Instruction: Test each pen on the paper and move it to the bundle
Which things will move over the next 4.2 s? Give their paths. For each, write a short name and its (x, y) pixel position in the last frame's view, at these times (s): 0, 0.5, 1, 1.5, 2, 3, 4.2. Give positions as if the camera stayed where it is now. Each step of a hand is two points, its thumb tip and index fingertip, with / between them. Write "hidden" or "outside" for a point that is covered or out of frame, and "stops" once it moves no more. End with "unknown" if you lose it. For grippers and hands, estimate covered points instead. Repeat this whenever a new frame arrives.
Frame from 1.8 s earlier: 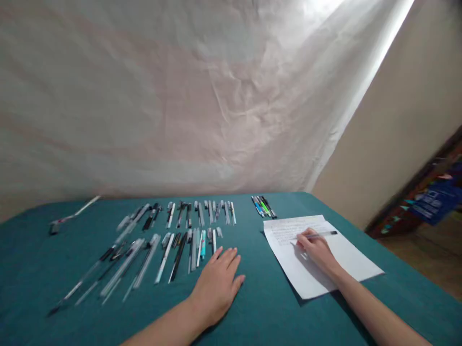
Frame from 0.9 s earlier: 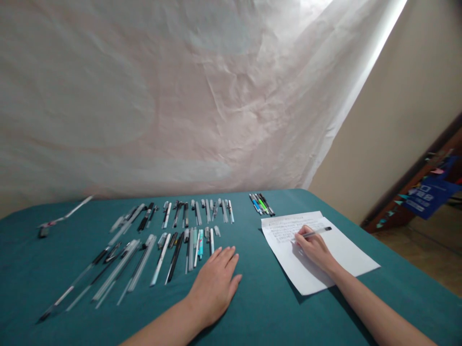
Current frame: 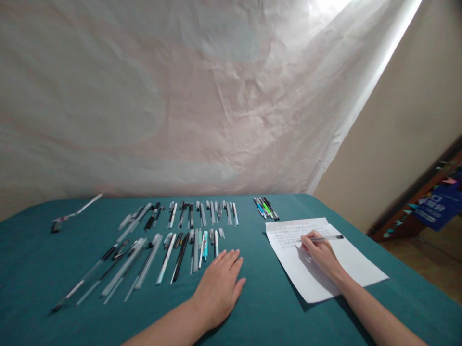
clear pen with dark end: (322, 238) (249, 246) (228, 241) (246, 251) (236, 270) (240, 274) (241, 274)
clear pen cap: (222, 233) (222, 233) (220, 237) (233, 240) (222, 246) (217, 245) (222, 246)
left hand: (245, 282)/(248, 262) (244, 285)/(246, 264) (243, 284)/(245, 267) (229, 255)/(229, 244) (230, 252)/(225, 241) (216, 239)/(215, 239) (222, 243)/(223, 241)
right hand: (303, 237)/(306, 245) (240, 238)/(235, 237) (224, 241)/(221, 229) (237, 247)/(235, 234) (233, 260)/(224, 249) (236, 268)/(231, 265) (233, 263)/(225, 258)

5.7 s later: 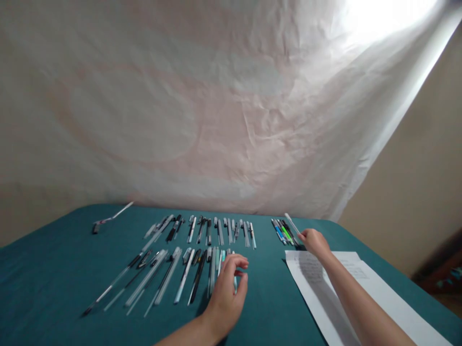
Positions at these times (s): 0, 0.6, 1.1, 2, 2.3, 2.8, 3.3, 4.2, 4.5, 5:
pale blue-white pen barrel: (253, 235) (253, 235) (253, 235) (257, 241) (246, 245) (254, 253) (256, 253) (248, 245) stops
thin black ink refill: hidden hidden hidden (254, 244) (242, 245) (269, 213) (272, 212) hidden hidden hidden
left hand: (245, 276)/(251, 268) (244, 278)/(252, 273) (243, 277)/(249, 272) (247, 272)/(249, 263) (247, 267)/(246, 254) (252, 274)/(254, 268) (252, 274)/(253, 267) (248, 268)/(248, 263) stops
right hand: (298, 235)/(301, 241) (298, 234)/(300, 240) (255, 231)/(257, 227) (254, 242)/(254, 245) (242, 259)/(240, 259) (269, 213)/(266, 219) (272, 212)/(269, 216) (260, 239)/(250, 224) (260, 242)/(248, 226) (255, 238)/(251, 234)

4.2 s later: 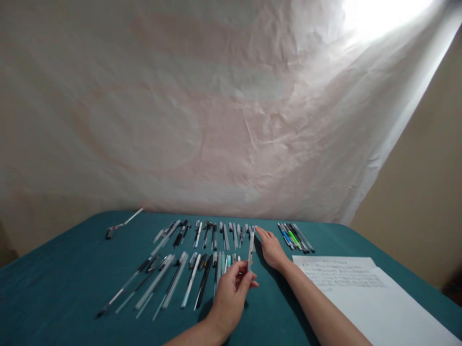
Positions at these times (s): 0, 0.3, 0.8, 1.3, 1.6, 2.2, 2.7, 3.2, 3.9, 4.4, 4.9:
pale blue-white pen barrel: (251, 250) (252, 251) (252, 251) (253, 252) (254, 252) (259, 257) (261, 258) (264, 261) (262, 259) (256, 255) (254, 258)
small pen tip cone: hidden hidden hidden hidden hidden (271, 227) (271, 237) (274, 249) (271, 243) (260, 237) (257, 239)
right hand: (267, 244)/(256, 228) (267, 247)/(254, 231) (261, 243)/(257, 239) (264, 244)/(261, 245) (267, 245)/(265, 246) (276, 231)/(271, 230) (275, 239)/(271, 237) (278, 250)/(273, 250) (276, 254)/(267, 236) (263, 239)/(257, 244) (258, 240)/(257, 243)

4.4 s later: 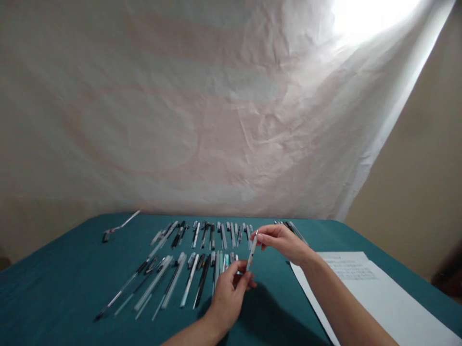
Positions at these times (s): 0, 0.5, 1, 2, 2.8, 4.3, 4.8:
pale blue-white pen barrel: (252, 253) (251, 255) (251, 255) (249, 253) hidden (364, 278) (340, 275)
small pen tip cone: (256, 235) (254, 237) (253, 236) (252, 233) hidden (335, 283) hidden
left hand: (250, 272)/(253, 269) (251, 272)/(252, 269) (252, 273)/(252, 269) (252, 273)/(252, 270) (256, 278)/(263, 277) (259, 296)/(269, 293) (259, 300)/(269, 297)
right hand: (258, 237)/(253, 242) (254, 238)/(253, 241) (254, 235)/(253, 237) (254, 232)/(247, 236) (279, 248)/(272, 237) (340, 276)/(346, 285) (320, 263)/(313, 264)

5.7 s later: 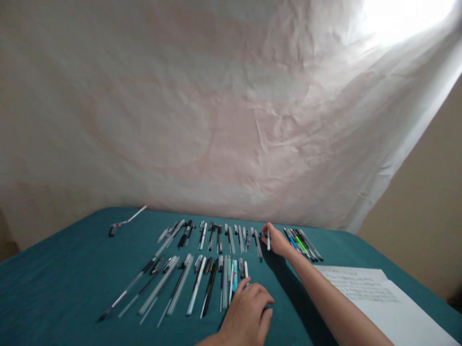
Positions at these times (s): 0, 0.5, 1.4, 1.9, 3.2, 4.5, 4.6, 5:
pale blue-white pen barrel: (269, 239) (295, 319) outside outside (291, 313) (312, 245) stops
small pen tip cone: hidden (271, 256) (260, 288) (260, 284) hidden hidden hidden hidden
translucent pen cap with clip: (261, 235) (262, 279) (256, 279) (259, 281) (255, 274) (304, 235) stops
left hand: (270, 315)/(279, 308) (259, 274)/(258, 270) (254, 268)/(251, 268) (259, 272)/(256, 271) (246, 263)/(241, 260) (261, 280)/(265, 280) stops
right hand: (265, 239)/(263, 232) (273, 295)/(266, 287) (274, 314)/(268, 318) (272, 309)/(267, 312) (272, 287)/(267, 294) unknown

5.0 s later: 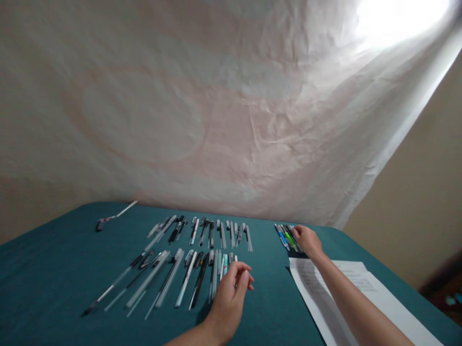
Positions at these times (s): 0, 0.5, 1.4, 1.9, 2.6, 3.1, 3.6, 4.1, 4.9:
frosted clear pen barrel: (249, 238) (249, 238) (260, 254) (252, 253) (223, 265) (226, 264) (230, 267) (231, 268) (233, 271)
thin black ink refill: hidden hidden (255, 247) (246, 252) (264, 255) (265, 270) (259, 275) hidden hidden
left hand: (248, 273)/(252, 274) (246, 273)/(252, 274) (247, 274)/(250, 270) (254, 275)/(255, 276) (242, 263)/(240, 262) (240, 264)/(238, 262) (247, 268)/(243, 266) (246, 271)/(244, 265) (247, 274)/(245, 267)
right hand: (294, 230)/(293, 232) (248, 235)/(256, 225) (258, 252)/(254, 251) (245, 261)/(245, 262) (274, 267)/(272, 271) (284, 277)/(280, 282) (278, 280)/(272, 286) (260, 239)/(258, 244) (248, 234)/(245, 232)

